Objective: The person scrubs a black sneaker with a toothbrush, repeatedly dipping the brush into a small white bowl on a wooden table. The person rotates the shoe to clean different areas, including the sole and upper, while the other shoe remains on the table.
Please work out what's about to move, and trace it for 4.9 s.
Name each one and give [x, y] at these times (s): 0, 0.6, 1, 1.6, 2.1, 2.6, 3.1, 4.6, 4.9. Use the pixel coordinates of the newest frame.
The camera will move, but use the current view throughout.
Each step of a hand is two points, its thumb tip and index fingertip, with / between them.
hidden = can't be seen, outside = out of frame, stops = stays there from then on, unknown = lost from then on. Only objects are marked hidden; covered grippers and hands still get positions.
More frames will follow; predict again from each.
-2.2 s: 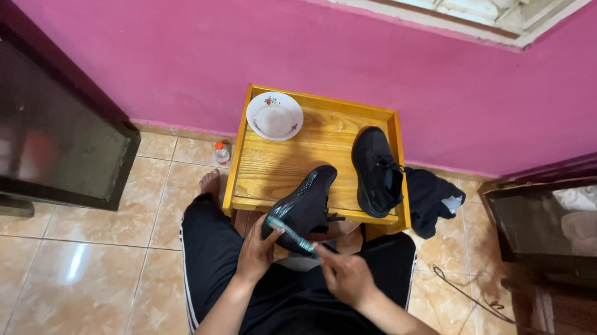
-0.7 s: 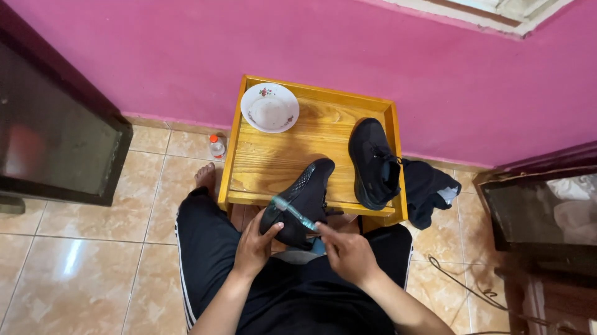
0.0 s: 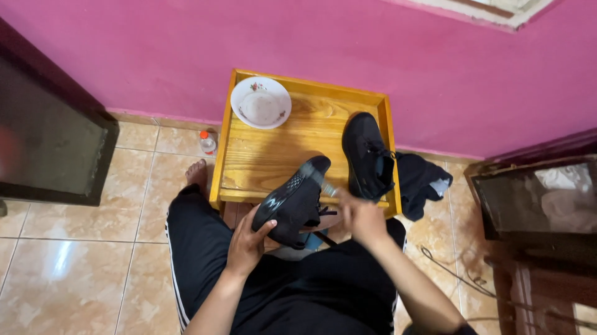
black sneaker: [294, 203] [287, 196] [284, 193] [278, 191] [278, 192] [280, 195] [283, 196] [294, 202] [294, 201]
teal toothbrush: [325, 185] [335, 172] [331, 138] [283, 115] [281, 105] [286, 109] [296, 118] [310, 224] [315, 215]
left hand: [262, 229]/[278, 221] [257, 225]/[267, 211] [258, 225]/[262, 207] [257, 222]/[258, 203] [259, 223]/[257, 204] [273, 232]/[259, 208] [272, 235]/[264, 213] [290, 243]/[257, 207] [291, 243]/[256, 204]
right hand: [340, 208]/[339, 207] [348, 195]/[345, 184] [344, 159]/[341, 150] [295, 125]/[295, 123] [296, 121]/[294, 117] [299, 127]/[298, 116] [310, 133]/[309, 127] [345, 245]/[333, 240] [346, 243]/[337, 231]

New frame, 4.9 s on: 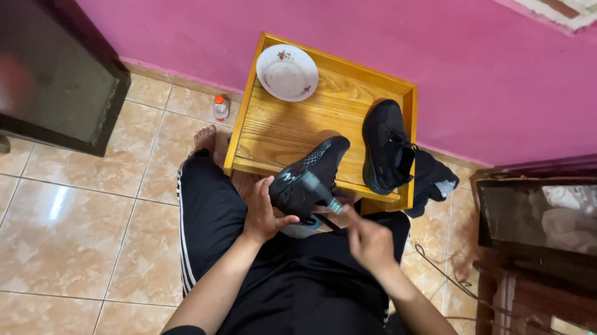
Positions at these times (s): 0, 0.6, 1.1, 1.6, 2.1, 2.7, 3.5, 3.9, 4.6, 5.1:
black sneaker: [308, 180] [309, 179] [311, 181] [311, 183] [311, 182] [308, 182] [308, 180] [309, 180] [300, 170] [294, 165]
teal toothbrush: [327, 196] [344, 183] [334, 188] [315, 197] [295, 208] [312, 191] [319, 191] [344, 170] [322, 196] [352, 150]
left hand: [300, 221]/[269, 177] [296, 220]/[268, 176] [297, 219]/[270, 176] [298, 217]/[273, 178] [298, 217]/[271, 182] [298, 212]/[271, 180] [299, 212]/[270, 180] [298, 213]/[272, 179] [287, 201]/[256, 172] [277, 189]/[252, 166]
right hand: [354, 228]/[347, 215] [363, 213]/[358, 208] [355, 215]/[350, 211] [341, 227]/[336, 213] [321, 236]/[313, 219] [333, 219]/[331, 203] [336, 215]/[332, 211] [362, 200]/[357, 187] [346, 221]/[340, 210] [359, 179]/[358, 165]

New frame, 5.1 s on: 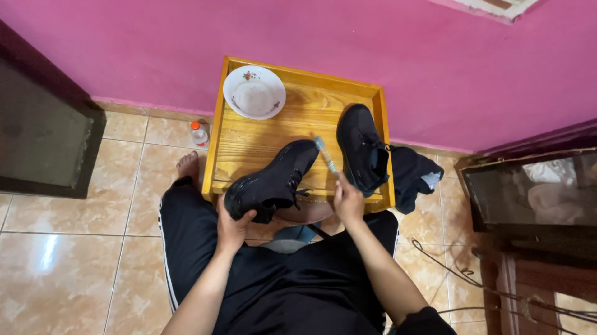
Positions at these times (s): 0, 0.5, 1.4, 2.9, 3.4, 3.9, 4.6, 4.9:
teal toothbrush: [328, 159] [323, 163] [309, 175] [278, 101] [277, 103] [273, 101] [280, 99] [284, 100]
right hand: [338, 186]/[336, 172] [333, 188]/[332, 177] [324, 200]/[322, 188] [291, 115]/[291, 113] [292, 119]/[291, 113] [289, 120]/[289, 111] [294, 117]/[295, 110] [297, 118]/[298, 112]

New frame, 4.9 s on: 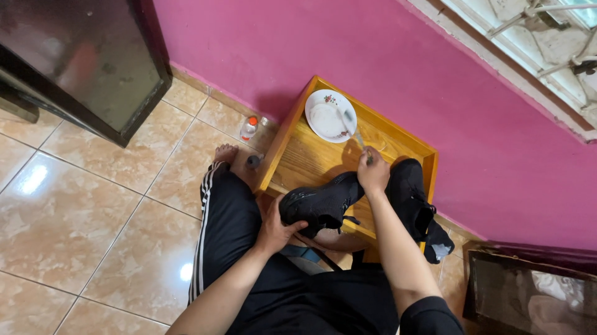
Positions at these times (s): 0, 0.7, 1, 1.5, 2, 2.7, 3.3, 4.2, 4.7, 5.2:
black sneaker: [321, 202] [319, 206] [321, 206] [321, 206] [321, 207] [322, 206] [323, 205] [332, 216] stops
teal toothbrush: [357, 133] [345, 135] [346, 136] [345, 135] [343, 137] [353, 126] [357, 122] [352, 237] [360, 233] [341, 247]
left hand: [311, 221]/[285, 192] [309, 226]/[285, 195] [309, 227]/[286, 195] [309, 228]/[286, 196] [308, 227]/[287, 197] [309, 227]/[287, 196] [309, 226]/[285, 195] [314, 235]/[298, 196] [308, 232]/[288, 203] [312, 235]/[289, 205]
right hand: [363, 153]/[365, 148] [354, 152]/[354, 147] [357, 152]/[356, 147] [356, 151]/[355, 147] [352, 152]/[351, 149] [360, 146]/[360, 139] [363, 146]/[363, 138] [360, 271]/[356, 261] [366, 263]/[367, 247] [351, 275]/[346, 279]

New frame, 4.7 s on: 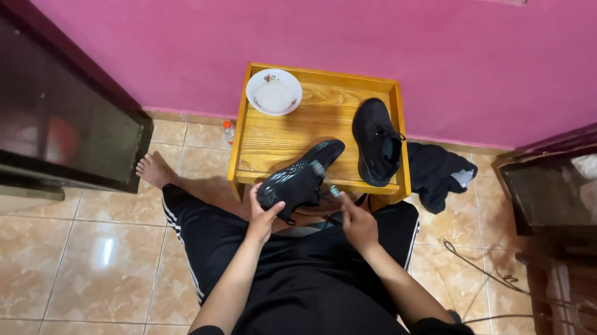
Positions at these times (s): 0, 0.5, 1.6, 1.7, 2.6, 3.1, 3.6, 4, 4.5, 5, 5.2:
black sneaker: [298, 181] [301, 182] [306, 185] [305, 185] [305, 184] [307, 184] [307, 185] [307, 181] [310, 173] [327, 166] [327, 165]
teal toothbrush: [330, 184] [311, 202] [313, 196] [334, 181] [331, 183] [293, 217] [333, 185] [312, 203] [353, 175] [362, 175] [366, 170]
left hand: [284, 201]/[260, 183] [287, 202]/[260, 184] [292, 209]/[263, 185] [292, 209]/[263, 186] [293, 208]/[264, 186] [293, 205]/[265, 185] [296, 207]/[269, 188] [297, 202]/[268, 184] [322, 184]/[289, 159] [344, 175]/[311, 147] [344, 176]/[311, 148]
right hand: [346, 209]/[341, 194] [327, 223]/[327, 229] [334, 223]/[325, 209] [348, 206]/[344, 197] [346, 208]/[341, 191] [316, 233]/[306, 219] [345, 208]/[343, 194] [332, 223]/[334, 230] [365, 206]/[366, 192] [373, 205]/[373, 189] [376, 203]/[379, 188]

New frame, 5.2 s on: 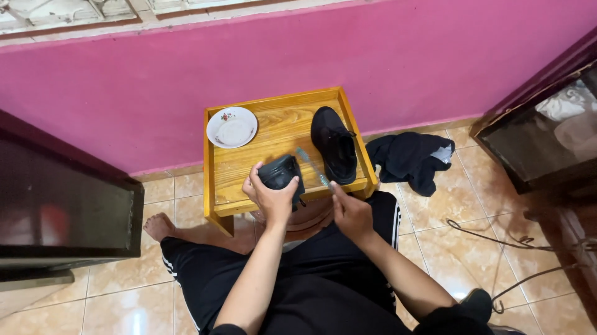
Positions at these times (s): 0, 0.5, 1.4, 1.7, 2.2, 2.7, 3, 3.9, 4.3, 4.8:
teal toothbrush: [316, 170] [321, 170] [309, 173] [313, 169] [311, 174] [306, 176] [306, 173] [307, 177] [313, 167] [306, 171]
right hand: [336, 198]/[332, 183] [338, 191]/[333, 179] [326, 197]/[323, 184] [329, 195]/[326, 181] [328, 197]/[325, 183] [320, 193]/[318, 182] [322, 188]/[318, 180] [324, 192]/[321, 190] [328, 189]/[324, 178] [326, 189]/[320, 183]

